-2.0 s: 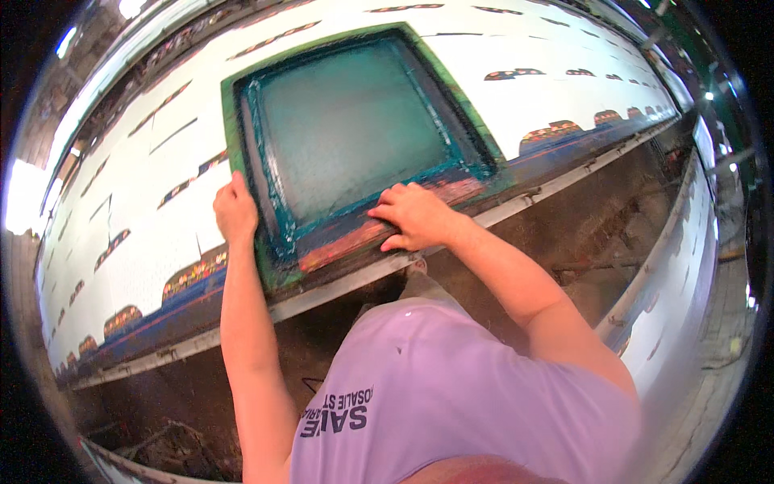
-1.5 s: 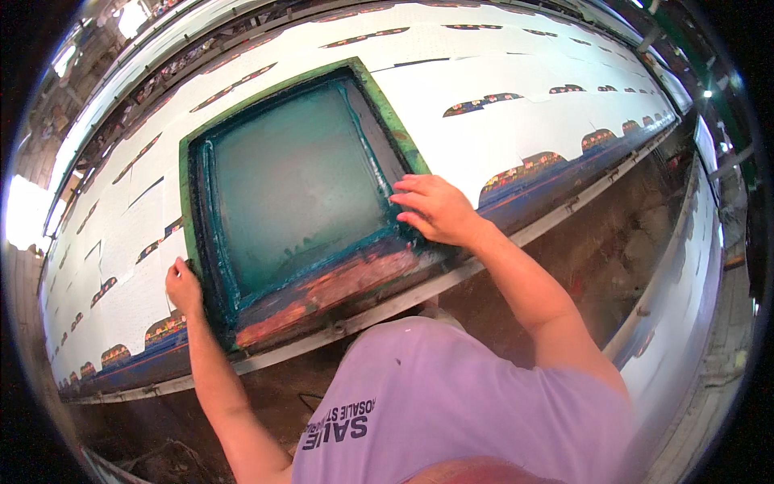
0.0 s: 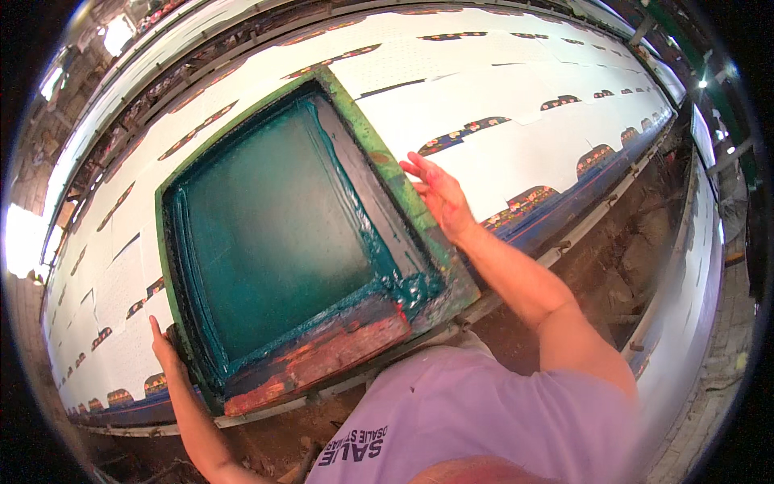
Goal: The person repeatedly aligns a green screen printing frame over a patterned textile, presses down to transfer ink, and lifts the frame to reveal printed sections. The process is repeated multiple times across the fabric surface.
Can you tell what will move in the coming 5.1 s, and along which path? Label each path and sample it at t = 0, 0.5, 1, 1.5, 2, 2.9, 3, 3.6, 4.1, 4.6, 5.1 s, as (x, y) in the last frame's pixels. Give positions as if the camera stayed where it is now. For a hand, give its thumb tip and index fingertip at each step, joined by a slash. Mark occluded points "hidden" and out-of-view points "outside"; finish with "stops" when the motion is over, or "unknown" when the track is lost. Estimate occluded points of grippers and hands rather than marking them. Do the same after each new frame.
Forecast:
green screen printing frame: (281, 236) (403, 167) (466, 147) (478, 143) (486, 151) (479, 159) stops
reddish wooden squeegee: (321, 361) (466, 272) (536, 235) (547, 228) (551, 228) (553, 223) (554, 226) (492, 145) (438, 74) (435, 65) (467, 104)
left hand: (150, 315)/(178, 327) (221, 243)/(262, 254) (340, 214)/(369, 225) (366, 209)/(386, 228) (369, 207)/(390, 222) (385, 176)/(369, 175) (386, 175)/(369, 174) (386, 180)/(369, 177) (383, 190)/(368, 187) (383, 191)/(372, 188) (382, 183)/(368, 182)
right hand: (432, 169)/(408, 158) (526, 118)/(505, 116) (572, 121)/(554, 117) (579, 122)/(561, 118) (571, 225)/(565, 211) (557, 224)/(541, 218) (556, 226)/(540, 219) (492, 148)/(476, 140) (439, 77)/(423, 72) (438, 70)/(427, 68) (468, 106)/(453, 106)

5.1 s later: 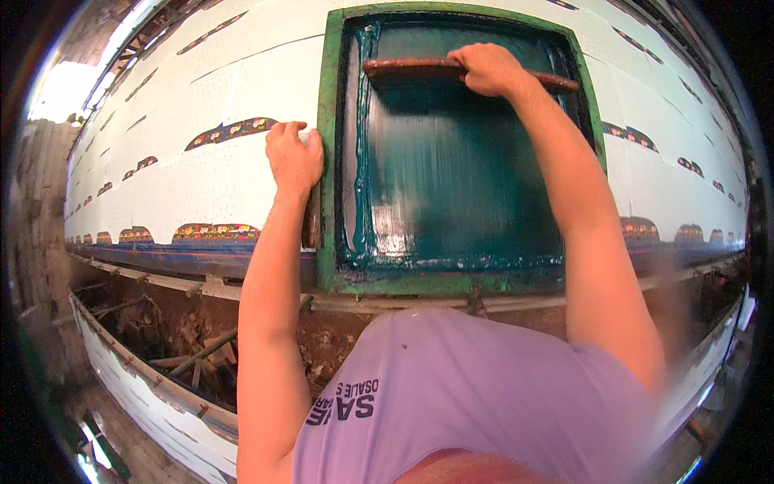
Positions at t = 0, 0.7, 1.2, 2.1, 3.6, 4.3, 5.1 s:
green screen printing frame: (462, 143) (462, 143) (472, 141) (469, 134) (633, 162) (646, 169) (646, 174)
reddish wooden squeegee: (474, 70) (474, 255) (465, 271) (462, 279) (644, 265) (657, 264) (666, 250)
left hand: (313, 131)/(302, 125) (324, 118)/(314, 114) (307, 121)/(298, 122) (277, 150)/(287, 179) (564, 139)/(567, 165) (600, 160)/(593, 178) (610, 162)/(588, 157)
right hand: (471, 73)/(455, 66) (467, 258)/(456, 242) (499, 276)/(500, 255) (580, 212)/(600, 184) (684, 216)/(690, 199) (688, 220)/(694, 207) (670, 251)/(666, 241)

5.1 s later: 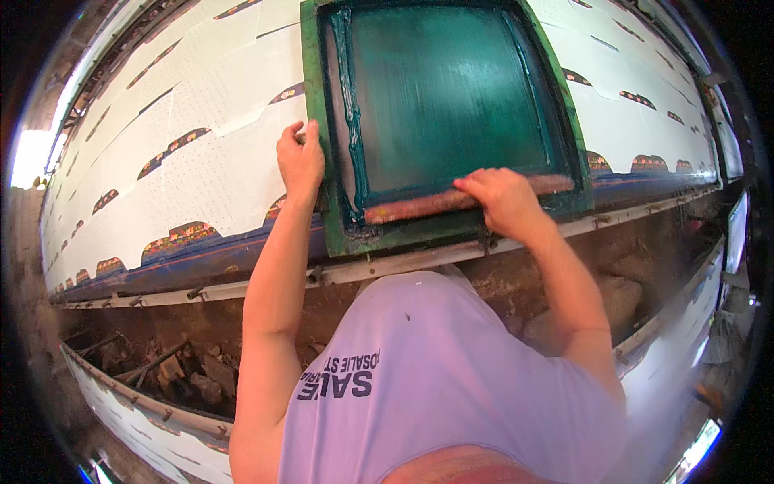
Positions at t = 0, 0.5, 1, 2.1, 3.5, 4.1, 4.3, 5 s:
green screen printing frame: (441, 109) (441, 109) (441, 109) (441, 109) (440, 106) (448, 97) (443, 100) (458, 89)
reddish wooden squeegee: (472, 197) (474, 213) (446, 74) outside (475, 218) (460, 220) (464, 223) (477, 222)
left hand: (311, 121)/(303, 127) (320, 119)/(306, 121) (311, 130)/(297, 131) (300, 139)/(287, 144) (283, 132)/(283, 136) (265, 141)/(262, 160) (264, 144)/(268, 160) (258, 130)/(281, 156)
right hand: (486, 198)/(466, 184) (487, 208)/(465, 191) (453, 78)/(433, 65) (437, 4)/(425, 1) (478, 237)/(471, 207) (562, 162)/(572, 137) (555, 152)/(567, 126) (574, 132)/(578, 105)

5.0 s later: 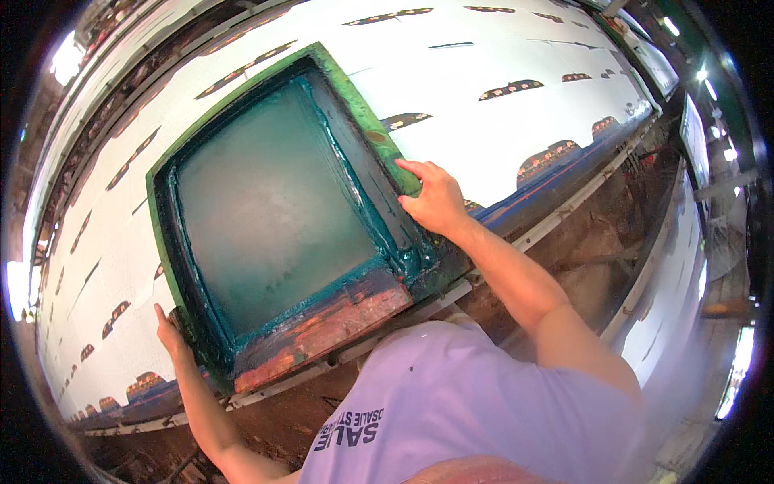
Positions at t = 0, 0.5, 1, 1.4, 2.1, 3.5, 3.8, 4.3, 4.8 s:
green screen printing frame: (272, 215) (378, 148) (452, 128) (463, 128) (477, 127) stops
reddish wooden squeegee: (324, 339) (450, 253) (535, 209) (544, 206) (526, 219) (524, 156) (479, 91) (445, 41) (447, 41)
left hand: (155, 302)/(179, 314) (204, 236)/(248, 241) (348, 181)/(375, 191) (379, 177)/(397, 189) (384, 174)/(397, 196) (410, 164)/(398, 179) (402, 175)/(392, 188) (397, 184)/(388, 200) (393, 188)/(387, 197)
right hand: (408, 197)/(403, 162) (506, 132)/(501, 108) (557, 129)/(554, 108) (562, 135)/(560, 114) (569, 177)/(564, 160) (527, 152)/(515, 146) (479, 91)/(468, 87) (450, 44)/(437, 41) (452, 45)/(440, 44)

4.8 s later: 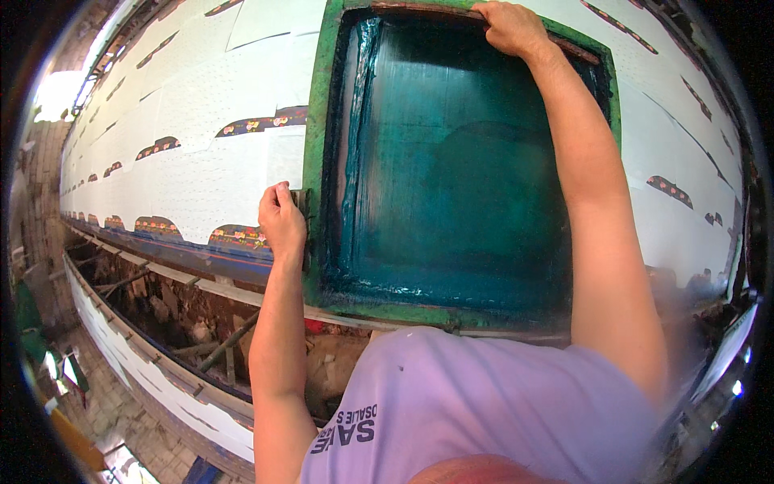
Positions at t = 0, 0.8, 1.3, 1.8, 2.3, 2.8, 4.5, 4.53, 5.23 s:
green screen printing frame: (466, 157) (466, 157) (470, 156) (470, 159) (468, 148) (482, 148) (664, 207) (662, 207) (655, 205)
reddish wooden squeegee: (490, 18) (469, 254) (454, 308) (448, 300) (446, 301) (451, 306) (628, 298) (629, 298) (661, 287)
left hand: (281, 185)/(285, 187) (294, 168)/(305, 166) (293, 159)/(300, 157) (269, 167)/(268, 171) (265, 171)/(268, 178) (255, 153)/(278, 179) (596, 200)/(587, 225) (594, 201)/(585, 227) (611, 194)/(588, 193)
right hand: (494, 26)/(479, 19) (475, 255)/(460, 243) (441, 319)/(448, 292) (571, 268)/(587, 250) (571, 239)/(599, 213) (596, 238)/(617, 210) (685, 259)/(696, 247) (685, 262)/(696, 250) (664, 287)/(660, 278)

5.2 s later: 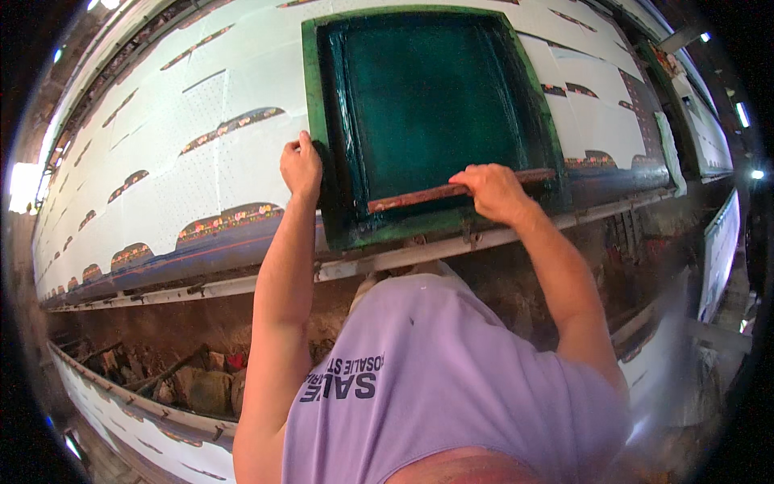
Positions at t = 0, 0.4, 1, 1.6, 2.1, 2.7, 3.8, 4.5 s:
reddish wooden squeegee: (462, 190) (464, 209) (426, 70) (416, 15) (418, 19) (451, 137) (488, 204) (488, 204)
left hand: (303, 132)/(302, 146) (309, 130)/(306, 142) (297, 147)/(293, 155) (286, 157)/(285, 168) (285, 155)/(284, 168) (286, 139)/(287, 152) (325, 111)/(291, 107) (575, 142)/(583, 116)
right hand: (473, 189)/(455, 182) (474, 206)/(455, 192) (430, 72)/(414, 65) (420, 19)/(406, 13) (422, 24)/(403, 17) (460, 141)/(441, 136) (556, 139)/(555, 125) (599, 140)/(598, 126)

